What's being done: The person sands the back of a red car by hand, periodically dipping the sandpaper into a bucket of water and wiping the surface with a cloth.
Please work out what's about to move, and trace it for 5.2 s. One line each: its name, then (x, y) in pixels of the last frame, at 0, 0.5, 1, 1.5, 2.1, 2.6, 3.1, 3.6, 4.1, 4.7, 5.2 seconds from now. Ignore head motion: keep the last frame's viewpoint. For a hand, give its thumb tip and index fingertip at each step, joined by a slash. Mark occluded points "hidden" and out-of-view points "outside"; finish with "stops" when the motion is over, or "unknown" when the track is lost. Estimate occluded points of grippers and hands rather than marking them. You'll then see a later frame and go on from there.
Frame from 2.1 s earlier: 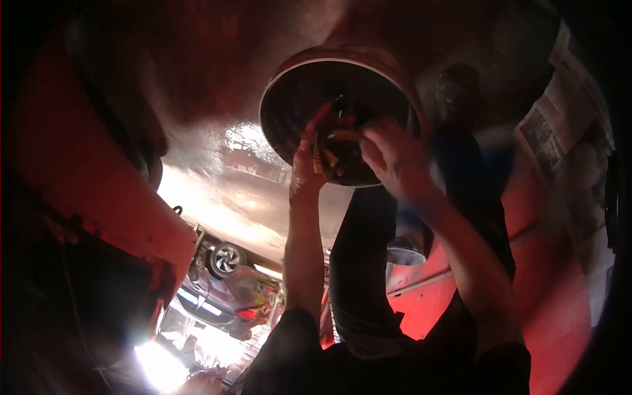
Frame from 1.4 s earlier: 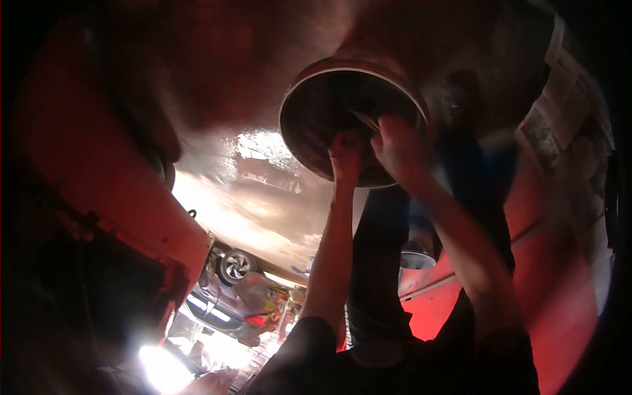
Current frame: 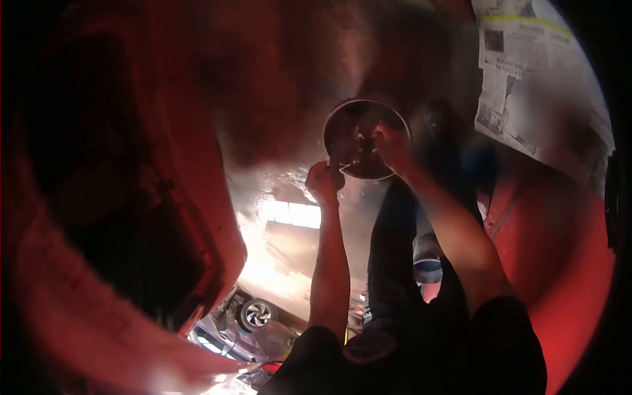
dark sandpaper sanding pad: (354, 143) (377, 157) (386, 146) (340, 145) (185, 357) hidden hidden hidden (146, 377) hidden (60, 352)
blue wiping cloth: hidden hidden hidden (337, 188) outside hidden outside outside outside outside outside
left hand: (330, 170)/(327, 160) (362, 150)/(357, 149) (355, 134)/(353, 134) (331, 173)/(321, 157) outside unknown
right hand: (371, 142)/(367, 134) (390, 166)/(384, 157) (389, 156)/(386, 146) (356, 136)/(357, 135) outside/(227, 370) unknown

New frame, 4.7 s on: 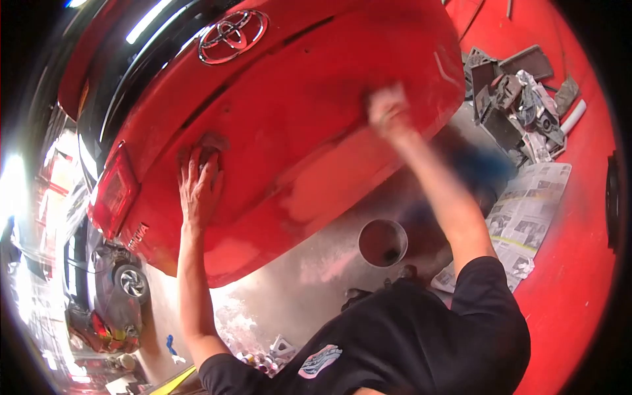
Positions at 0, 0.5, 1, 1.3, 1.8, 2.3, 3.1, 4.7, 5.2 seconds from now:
dark sandpaper sanding pad: (383, 103) (382, 122) (403, 79) (388, 87) (397, 90) (391, 131) (409, 124) (436, 116) (373, 114)
blue wiping cloth: (203, 155) (206, 154) (207, 153) (206, 156) (206, 156) (216, 153) (213, 158) (211, 158) (205, 176)
left hand: (219, 172)/(216, 154) (221, 168)/(216, 151) (219, 167)/(215, 151) (218, 168)/(214, 152) (219, 172)/(216, 153) (228, 167)/(222, 149) (228, 165)/(221, 148) (226, 166)/(219, 149) (220, 188)/(218, 169)
right hand: (361, 116)/(362, 115) (375, 118)/(383, 106) (380, 94)/(384, 78) (374, 83)/(369, 84) (383, 101)/(388, 83) (380, 128)/(395, 110) (405, 125)/(412, 112) (423, 113)/(433, 106) (368, 117)/(371, 112)

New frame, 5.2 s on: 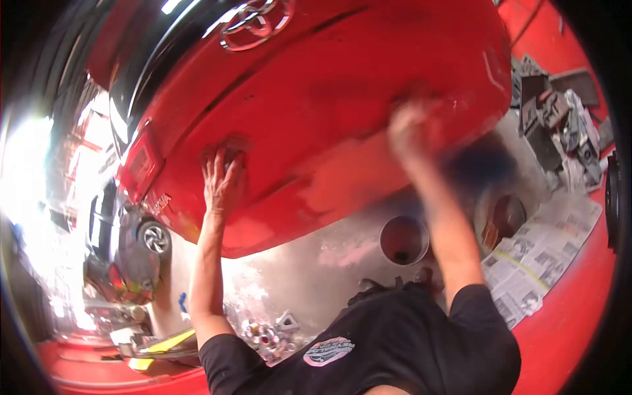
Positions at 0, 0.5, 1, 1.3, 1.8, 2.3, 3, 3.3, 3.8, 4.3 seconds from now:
dark sandpaper sanding pad: (408, 114) (305, 162) (264, 173) (358, 160) (297, 191) (335, 171) (312, 180) (274, 205) (231, 207) (339, 177)
blue wiping cloth: (226, 158) (217, 174) (214, 173) (191, 177) (202, 171) (208, 169) (191, 176) (174, 184) (167, 186) (172, 184)
left hand: (241, 171)/(239, 153) (233, 185)/(230, 172) (229, 186)/(225, 172) (211, 187)/(206, 174) (218, 178)/(215, 168) (221, 180)/(220, 166) (209, 188)/(206, 172) (189, 196)/(184, 185) (182, 198)/(172, 190) (188, 195)/(180, 185)
right hand: (402, 116)/(405, 111) (302, 165)/(305, 165) (271, 187)/(271, 185) (343, 161)/(338, 148) (302, 207)/(286, 188) (339, 187)/(324, 168) (322, 196)/(296, 180) (277, 222)/(255, 207) (234, 222)/(219, 203) (328, 185)/(320, 164)

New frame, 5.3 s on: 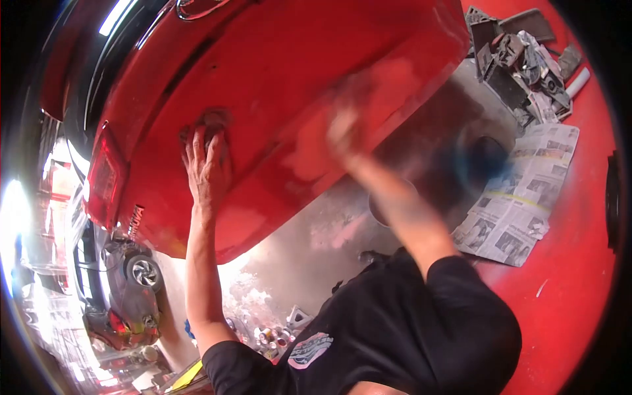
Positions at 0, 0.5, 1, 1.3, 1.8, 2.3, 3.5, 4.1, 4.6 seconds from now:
dark sandpaper sanding pad: (345, 118) (312, 137) (264, 130) (198, 154) (183, 231) (244, 199) (190, 225) (202, 229) (189, 244)
blue wiping cloth: (205, 131) (202, 148) (226, 141) (237, 159) (236, 139) (243, 86) (231, 108) (227, 111) (229, 114)
left hand: (219, 150)/(218, 128) (224, 161)/(217, 143) (243, 135)/(228, 126) (195, 163)/(188, 161) (192, 220)/(181, 226) (244, 185)/(216, 198) (192, 213)/(175, 227) (204, 219)/(185, 230) (183, 240)/(172, 245)
right hand: (346, 105)/(339, 89) (309, 132)/(314, 106) (266, 112)/(252, 120) (233, 161)/(223, 124) (239, 150)/(213, 145) (252, 91)/(224, 100) (243, 103)/(214, 110) stops

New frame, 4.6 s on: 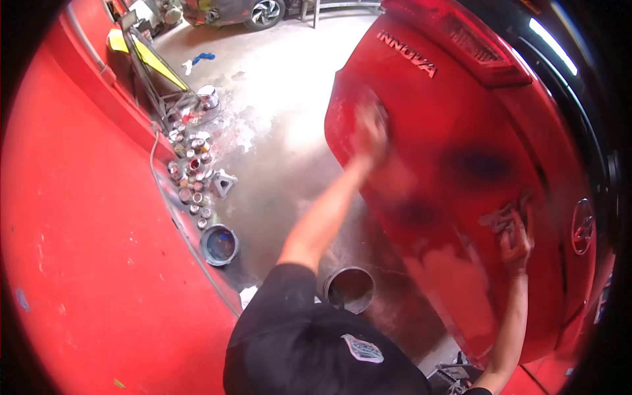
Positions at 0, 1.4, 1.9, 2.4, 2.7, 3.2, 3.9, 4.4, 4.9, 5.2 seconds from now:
dark sandpaper sanding pad: (373, 116) (335, 90) (332, 129) (363, 192) (379, 211) (362, 182) (407, 236) (433, 233) (433, 216) (451, 242)
blue wiping cloth: (507, 219) (504, 216) (503, 222) (505, 221) (510, 226) (509, 228) (510, 222) (522, 244) (528, 255) (529, 258)
left hand: (380, 111)/(371, 91) (334, 75)/(340, 85) (338, 120)/(327, 111) (358, 178)/(351, 171) (376, 198)/(363, 189) (370, 177)/(349, 167) (419, 239)/(408, 219) (444, 232)/(436, 213) (446, 217)/(441, 190) (458, 251)/(466, 230)
right hand: (513, 230)/(515, 208) (509, 228)/(514, 207) (507, 230)/(514, 209) (507, 227)/(511, 206) (508, 225)/(512, 207) (507, 226)/(512, 211) (507, 225)/(512, 207) (517, 253)/(516, 235) (524, 261)/(529, 244) (524, 263)/(529, 247)

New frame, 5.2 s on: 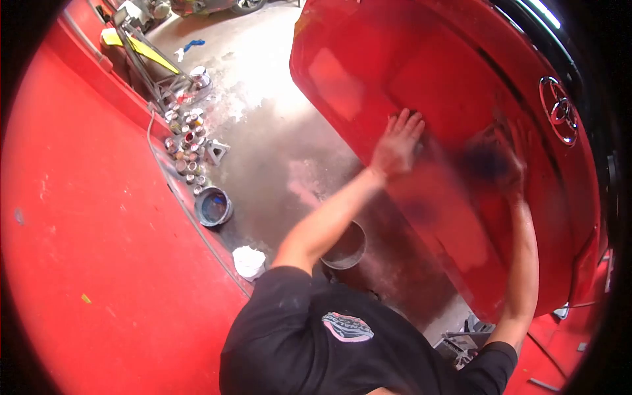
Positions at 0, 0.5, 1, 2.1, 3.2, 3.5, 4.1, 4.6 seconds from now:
dark sandpaper sanding pad: (408, 136) (383, 118) (361, 107) (367, 140) (369, 138) (369, 135) (344, 100) (318, 72)
blue wiping cloth: (503, 144) (501, 141) (496, 147) (490, 140) (490, 137) (489, 137) (485, 141) (482, 139)
left hand: (418, 147)/(421, 122) (396, 119)/(384, 94) (369, 93)/(358, 84) (377, 132)/(358, 116) (382, 135)/(363, 115) (382, 130)/(360, 111) (354, 97)/(339, 83) (322, 61)/(311, 56)

